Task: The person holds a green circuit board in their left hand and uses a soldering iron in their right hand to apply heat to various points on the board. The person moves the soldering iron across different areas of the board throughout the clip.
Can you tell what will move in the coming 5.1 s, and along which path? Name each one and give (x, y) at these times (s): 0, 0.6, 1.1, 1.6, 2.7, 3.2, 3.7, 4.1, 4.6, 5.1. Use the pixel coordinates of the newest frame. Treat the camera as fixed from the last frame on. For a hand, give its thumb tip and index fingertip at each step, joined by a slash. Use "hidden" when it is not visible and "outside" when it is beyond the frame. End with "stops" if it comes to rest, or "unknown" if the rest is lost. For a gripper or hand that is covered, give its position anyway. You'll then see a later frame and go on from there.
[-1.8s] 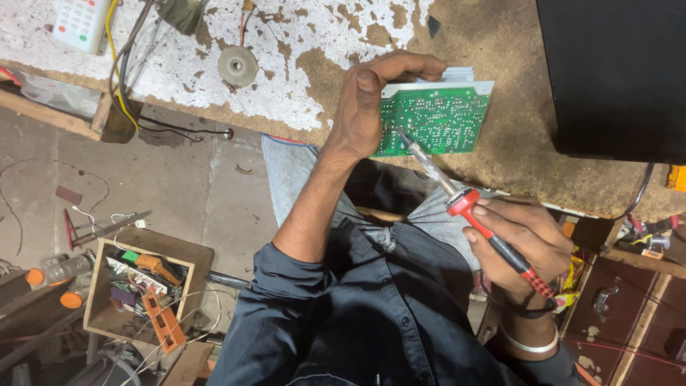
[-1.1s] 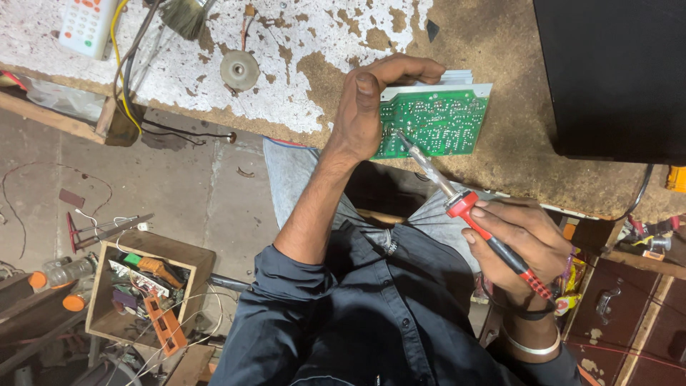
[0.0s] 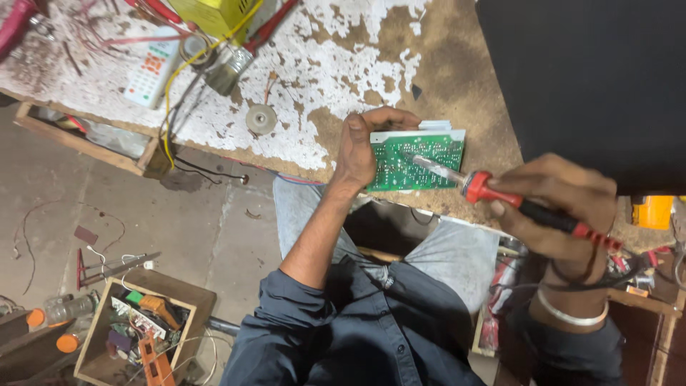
red and black soldering iron: (504, 197) (488, 185) (485, 181) (485, 171) (492, 173) (493, 172) (489, 187) (485, 190) (476, 199) (471, 208)
left hand: (352, 126)/(412, 123) (336, 115)/(406, 113) (340, 114)/(409, 114) (345, 117)/(411, 116) (348, 118)/(413, 117) stops
right hand: (493, 201)/(500, 184) (484, 206)/(465, 182) (485, 201)/(465, 180) (493, 189)/(470, 174) (489, 190)/(479, 167) (492, 193)/(478, 168) (489, 202)/(485, 176) (481, 211)/(483, 200) (470, 228)/(474, 214) (465, 234)/(475, 224)

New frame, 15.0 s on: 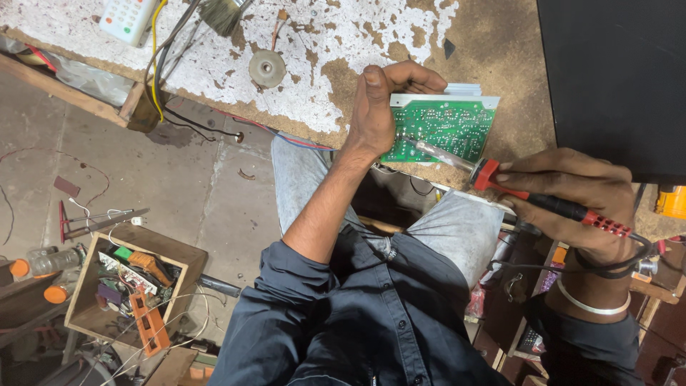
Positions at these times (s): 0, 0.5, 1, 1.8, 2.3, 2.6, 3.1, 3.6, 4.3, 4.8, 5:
left hand: (372, 85)/(437, 90) (372, 86)/(439, 88) (373, 84)/(439, 89) (359, 79)/(435, 83) (334, 72)/(426, 84) stops
right hand: (507, 213)/(518, 205) (506, 210)/(511, 208) (505, 210)/(511, 207) (510, 207)/(521, 201) (496, 206)/(503, 203) (496, 201)/(499, 204) (494, 204)/(500, 203) (487, 207)/(497, 204) (493, 203)/(499, 202) (487, 202)/(494, 200) (487, 206)/(499, 201)

